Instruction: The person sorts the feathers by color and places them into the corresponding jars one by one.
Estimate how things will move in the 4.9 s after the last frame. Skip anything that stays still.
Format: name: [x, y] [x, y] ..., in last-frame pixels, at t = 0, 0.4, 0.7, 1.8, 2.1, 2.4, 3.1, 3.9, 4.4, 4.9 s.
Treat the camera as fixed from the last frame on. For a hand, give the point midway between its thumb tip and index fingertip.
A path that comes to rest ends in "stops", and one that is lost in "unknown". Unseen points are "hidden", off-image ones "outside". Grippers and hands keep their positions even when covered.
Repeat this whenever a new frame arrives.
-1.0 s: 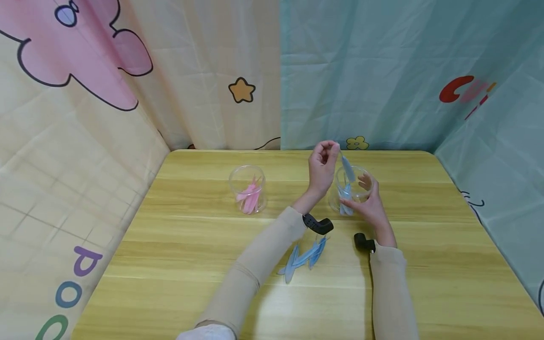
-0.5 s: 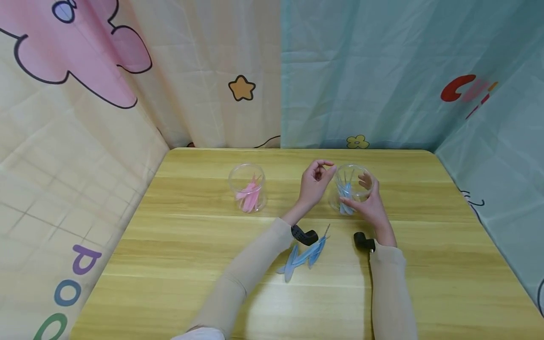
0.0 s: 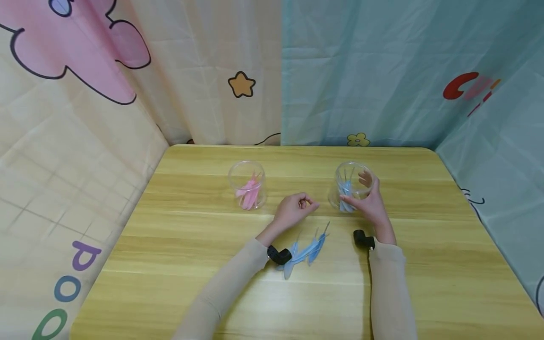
pale blue feather: [291, 260] [291, 260] [295, 260] [293, 240] [293, 234] [315, 215] [343, 168] hidden hidden hidden
left hand: [315, 207] [299, 232] [297, 235] [295, 233] [308, 212] [320, 185] [327, 145] [333, 198] [326, 236] [325, 237]

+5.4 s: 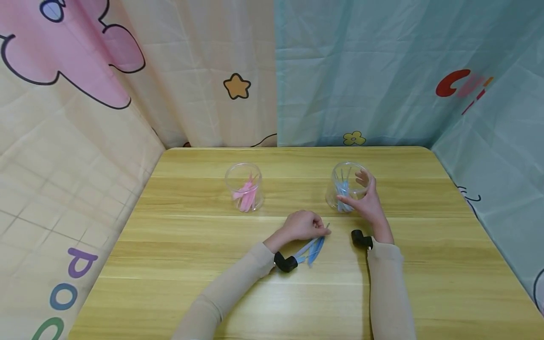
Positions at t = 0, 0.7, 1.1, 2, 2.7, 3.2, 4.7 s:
light blue feather: [306, 247] [318, 237] [337, 185] hidden hidden hidden hidden
slim light blue feather: [291, 265] [291, 265] [291, 265] [291, 265] [291, 265] [290, 265] [323, 197]
left hand: [325, 235] [333, 211] [331, 162] [331, 175] [313, 252] [309, 258] [328, 178]

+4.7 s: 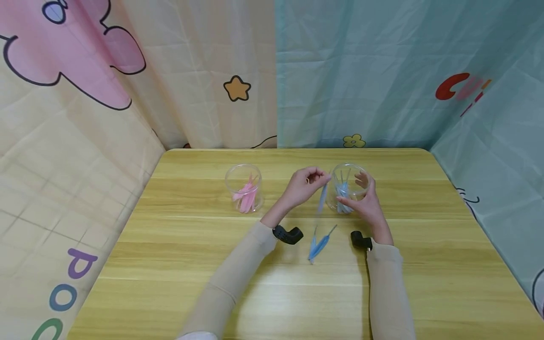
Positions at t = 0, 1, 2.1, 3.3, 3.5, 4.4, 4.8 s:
small pale blue feather: [313, 246] [313, 246] [313, 246] hidden hidden [339, 177] [339, 186]
left hand: [328, 180] [341, 161] [315, 228] [309, 225] [311, 223] [328, 152] [330, 160]

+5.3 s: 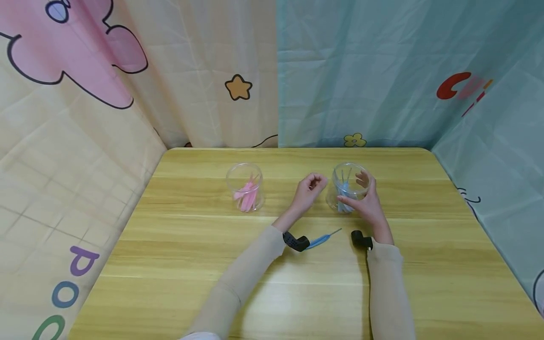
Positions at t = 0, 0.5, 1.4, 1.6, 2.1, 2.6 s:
deeper blue feather: [320, 241] [320, 241] hidden hidden hidden [326, 198]
left hand: [326, 182] [337, 231] [330, 233] [330, 233] [331, 219] [336, 179]

